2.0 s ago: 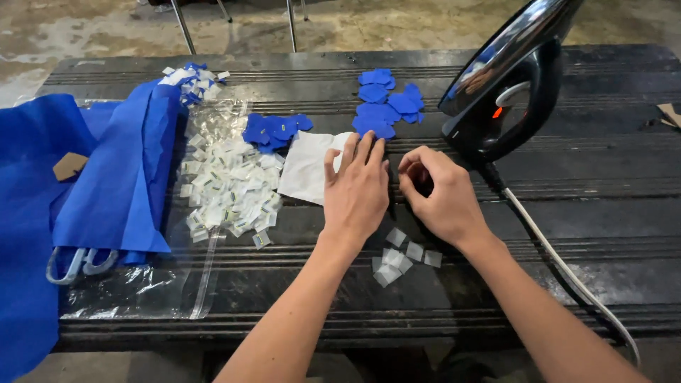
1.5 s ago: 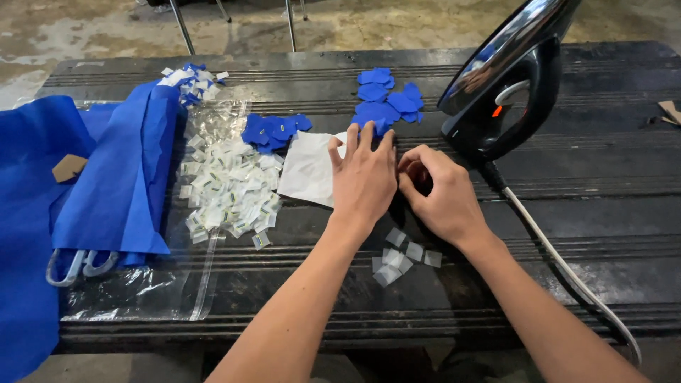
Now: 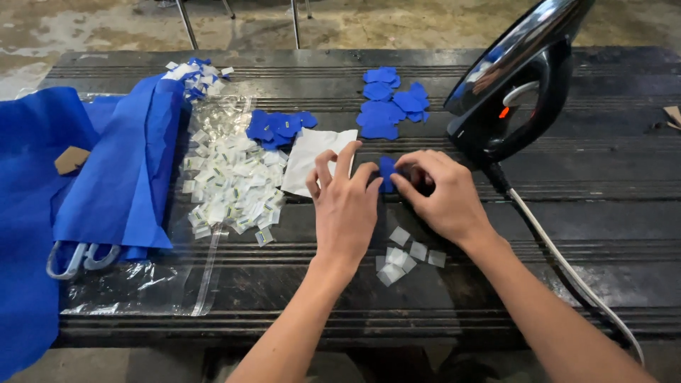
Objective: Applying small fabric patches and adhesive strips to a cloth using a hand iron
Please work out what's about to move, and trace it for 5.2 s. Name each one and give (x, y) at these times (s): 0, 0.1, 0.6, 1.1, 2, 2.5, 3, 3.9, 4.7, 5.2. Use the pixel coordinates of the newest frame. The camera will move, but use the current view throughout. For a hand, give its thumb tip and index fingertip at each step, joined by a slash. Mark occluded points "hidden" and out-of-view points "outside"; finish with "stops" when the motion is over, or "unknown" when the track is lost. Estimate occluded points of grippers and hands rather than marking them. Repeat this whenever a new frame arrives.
left hand: (378, 177)/(373, 171) (379, 175)/(375, 169) (375, 175)/(375, 169) (286, 169)/(273, 167) (272, 166)/(274, 174) (315, 127)/(319, 133) (393, 155)/(400, 145) (392, 163)/(398, 152) (394, 164)/(397, 155) (371, 162)/(378, 144)
right hand: (390, 179)/(398, 166) (389, 177)/(398, 166) (391, 171)/(396, 163) (400, 164)/(400, 163) (398, 164)/(400, 166) (398, 163)/(401, 161) (394, 168)/(402, 155) (393, 166)/(399, 157) (390, 174)/(399, 163) (393, 169)/(401, 163)

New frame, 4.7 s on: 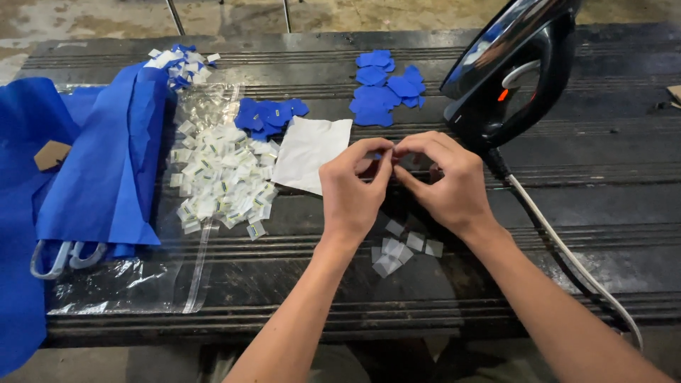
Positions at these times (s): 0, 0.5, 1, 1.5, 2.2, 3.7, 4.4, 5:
left hand: (389, 153)/(393, 143) (365, 151)/(372, 132) (370, 156)/(381, 140) (383, 154)/(388, 145) (386, 164)/(392, 148) (370, 158)/(372, 151) (382, 172)/(381, 151) (382, 173)/(379, 150)
right hand: (385, 164)/(395, 152) (389, 159)/(397, 152) (394, 158)/(394, 155) (399, 163)/(393, 156) (396, 163)/(394, 142) (404, 162)/(399, 146) (393, 167)/(387, 158) (392, 168)/(388, 145)

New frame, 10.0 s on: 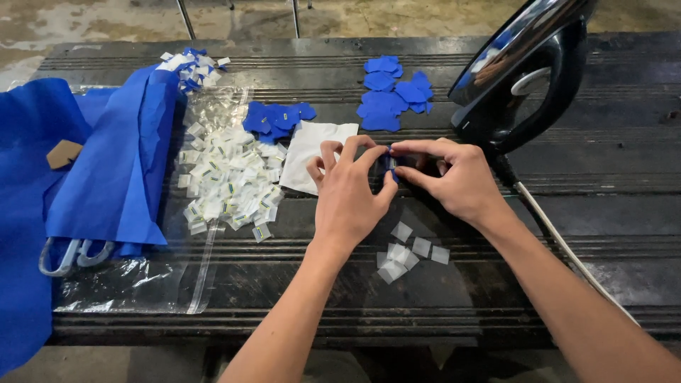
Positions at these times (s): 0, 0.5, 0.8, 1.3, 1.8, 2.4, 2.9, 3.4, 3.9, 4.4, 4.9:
white paper sheet: (309, 149) (309, 149) (309, 149) (309, 149) (309, 149) (309, 149) (330, 136) (398, 143) (393, 165) (399, 173) (394, 182)
left hand: (387, 179)/(385, 156) (388, 179)/(385, 155) (386, 179)/(384, 155) (387, 179)/(385, 156) (387, 178)/(384, 155) (354, 164)/(340, 158) (358, 146)/(353, 145) (413, 174)/(407, 153) (358, 148)/(354, 129) (365, 165)/(365, 145) (359, 165)/(357, 145)
right hand: (395, 172)/(393, 142) (395, 173)/(394, 143) (395, 172)/(391, 144) (396, 171)/(395, 139) (400, 173)/(400, 143) (414, 146)/(410, 136) (411, 146)/(405, 148) (436, 140)/(425, 159) (419, 141)/(425, 160) (426, 145)/(426, 143) (429, 141)/(435, 135)

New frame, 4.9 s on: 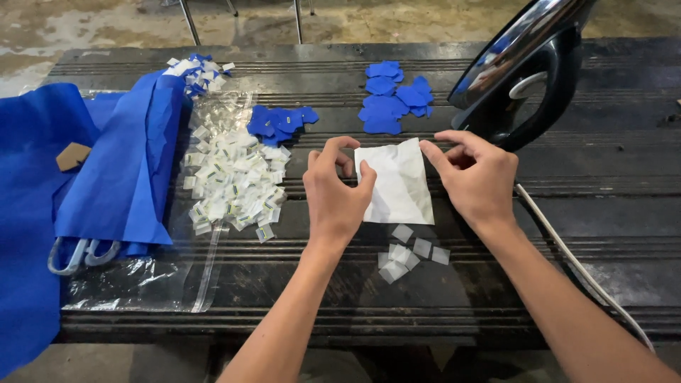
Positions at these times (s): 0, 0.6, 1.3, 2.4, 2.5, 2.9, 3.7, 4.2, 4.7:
black clothes iron: (519, 78) (519, 78) (527, 71) (505, 169) (504, 170) (503, 172) (503, 177) (501, 170) (506, 161)
left hand: (360, 168)/(358, 149) (345, 158)/(350, 151) (343, 154)/(349, 153) (336, 156)/(334, 154) (334, 153)/(334, 153) (345, 156)/(343, 150) (367, 166)/(357, 156) stops
right hand: (428, 144)/(435, 139) (474, 120)/(478, 122) (540, 83)/(550, 92) (469, 107)/(493, 130) (465, 111)/(493, 129) (461, 116)/(486, 139) (463, 122)/(490, 151) (460, 116)/(483, 135) (483, 95)/(496, 120)

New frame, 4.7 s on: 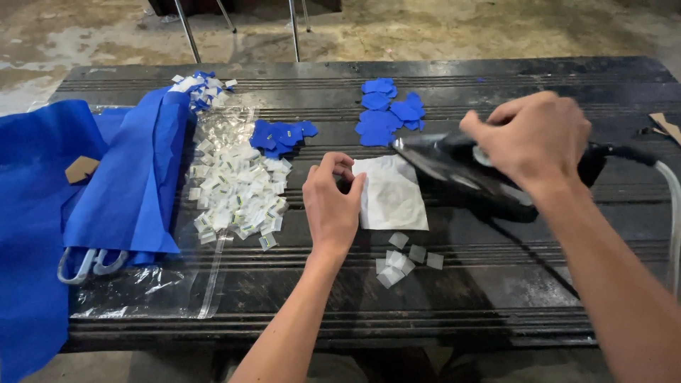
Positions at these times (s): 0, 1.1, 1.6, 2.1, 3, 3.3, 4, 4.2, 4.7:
white paper sheet: (390, 194) (390, 194) (390, 194) (398, 189) (389, 159) (388, 159) (346, 169) (339, 167) (339, 167)
black clothes iron: (492, 172) (497, 100) stops
left hand: (363, 176)/(354, 168) (363, 177)/(353, 167) (432, 235)/(403, 181) (419, 224)/(394, 189) (378, 169)/(380, 176) (373, 167)/(377, 172) (358, 175)/(355, 196) (371, 170)/(370, 171) (392, 193)/(389, 148)
right hand: (469, 112)/(481, 135) (552, 89)/(529, 111) (542, 119)/(534, 129) (437, 162)/(445, 170) (410, 172)/(413, 177) (400, 188)/(401, 182) (403, 177)/(404, 171) (397, 181)/(398, 169) (396, 183)/(396, 169)

